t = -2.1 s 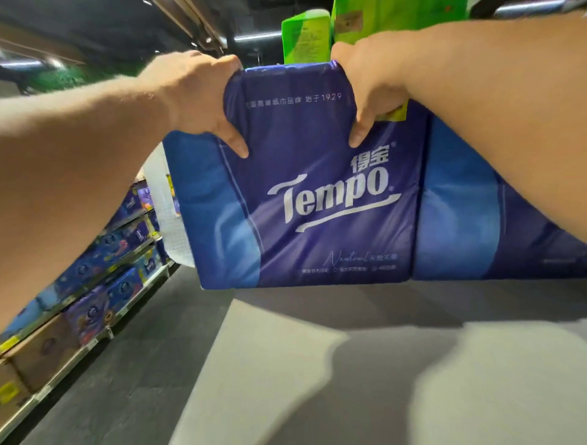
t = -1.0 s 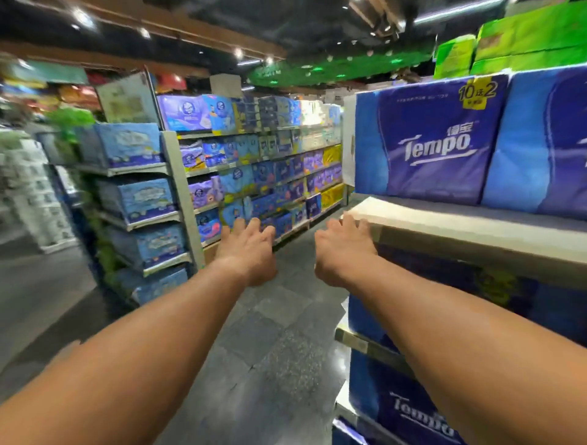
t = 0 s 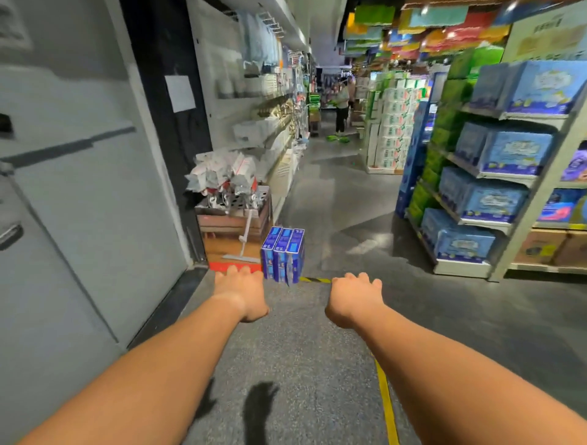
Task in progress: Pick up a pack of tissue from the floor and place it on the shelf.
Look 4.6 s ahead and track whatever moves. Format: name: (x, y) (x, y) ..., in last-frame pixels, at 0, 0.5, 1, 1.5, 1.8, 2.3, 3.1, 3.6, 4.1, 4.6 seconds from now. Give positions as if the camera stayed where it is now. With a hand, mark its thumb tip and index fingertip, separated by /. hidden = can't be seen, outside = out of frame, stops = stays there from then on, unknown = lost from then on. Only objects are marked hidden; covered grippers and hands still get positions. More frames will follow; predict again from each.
left hand: (270, 305)/(257, 278) (289, 292)/(282, 273) (347, 229)/(338, 221) (369, 195)/(361, 190) (378, 175)/(370, 173) (356, 177)/(345, 177) (322, 190)/(313, 192) (305, 223)/(293, 223) (304, 244)/(290, 241) (301, 248)/(288, 243)
right hand: (336, 301)/(338, 290) (345, 291)/(347, 284) (394, 227)/(395, 224) (403, 187)/(401, 185) (403, 170)/(400, 171) (369, 162)/(365, 163) (326, 179)/(322, 180) (308, 214)/(302, 214) (305, 238)/(294, 232) (304, 239)/(291, 234)

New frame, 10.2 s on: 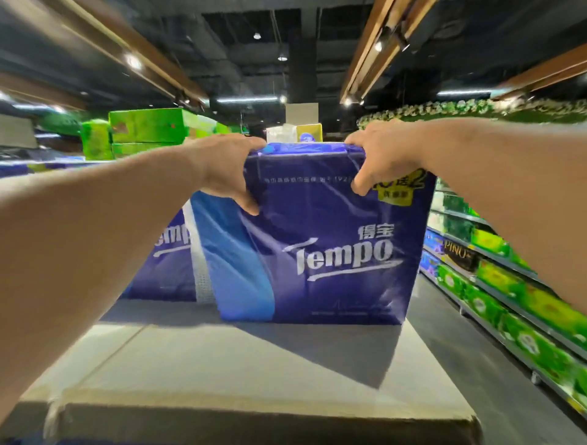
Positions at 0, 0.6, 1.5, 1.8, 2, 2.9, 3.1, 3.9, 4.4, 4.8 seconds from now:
left hand: (266, 217)/(270, 154) (277, 208)/(266, 135) unknown
right hand: (348, 195)/(344, 149) (357, 199)/(344, 170) unknown

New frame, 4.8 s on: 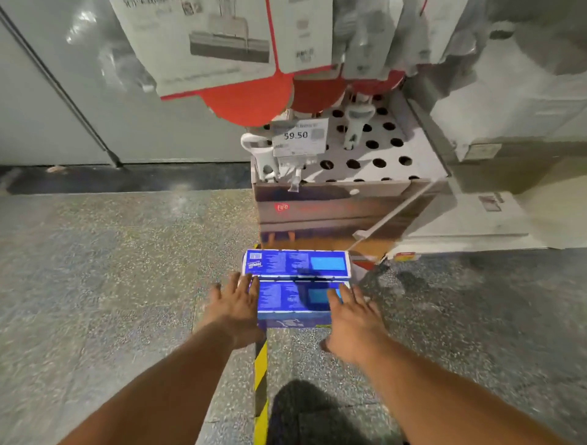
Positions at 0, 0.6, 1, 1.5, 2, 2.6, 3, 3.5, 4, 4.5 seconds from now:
blue Tempo tissue pack: (293, 304) (291, 309) (290, 303) (241, 292) outside hidden hidden hidden hidden hidden
left hand: (270, 324)/(256, 271) (270, 327)/(265, 285) (261, 317)/(261, 281) (152, 326)/(144, 228) unknown
right hand: (325, 338)/(331, 282) (311, 329)/(317, 284) (317, 319)/(313, 281) (298, 296)/(267, 206) unknown

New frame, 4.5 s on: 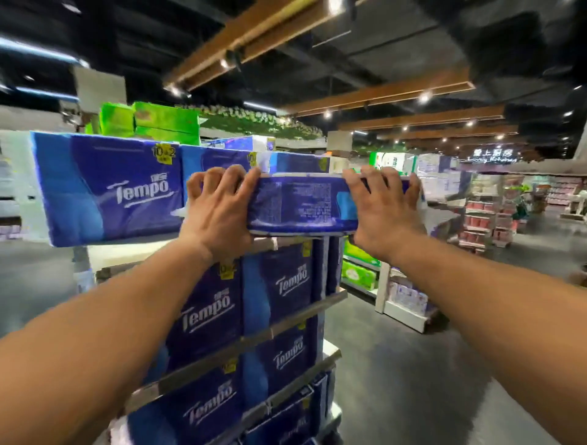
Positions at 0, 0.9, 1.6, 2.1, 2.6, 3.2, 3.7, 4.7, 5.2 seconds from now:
blue Tempo tissue pack: (301, 204) (252, 186) (239, 187) (234, 189) (238, 188) (228, 183) hidden hidden hidden
left hand: (262, 238)/(253, 168) (229, 189)/(226, 156) (228, 173)/(214, 150) (219, 184)/(209, 144) (226, 185)/(220, 147) (249, 228)/(243, 203) (371, 371)/(381, 318) unknown
right hand: (356, 230)/(349, 171) (275, 189)/(266, 155) (258, 173)/(258, 149) (247, 177)/(251, 150) (247, 178)/(252, 149) (276, 227)/(288, 216) (450, 441)/(475, 427) unknown

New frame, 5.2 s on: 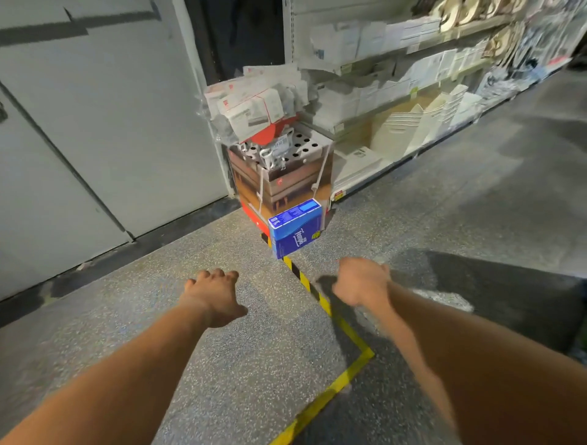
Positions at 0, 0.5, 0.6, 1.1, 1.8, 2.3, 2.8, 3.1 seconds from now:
blue Tempo tissue pack: (296, 229) (296, 229) (296, 229) (296, 229) (294, 226) (297, 226) (297, 197) (285, 176)
left hand: (251, 305)/(235, 270) (292, 213)/(278, 200) (296, 201)/(281, 190) (309, 181)/(292, 174) (294, 227)/(272, 214) (292, 225)/(277, 213) (293, 192)/(270, 178) (283, 166)/(254, 149)
right hand: (341, 283)/(343, 278) (362, 192)/(363, 187) (360, 181)/(363, 177) (345, 165)/(346, 159) (311, 215)/(302, 198) (315, 211)/(303, 199) (318, 172)/(300, 158) (309, 142)/(284, 123)

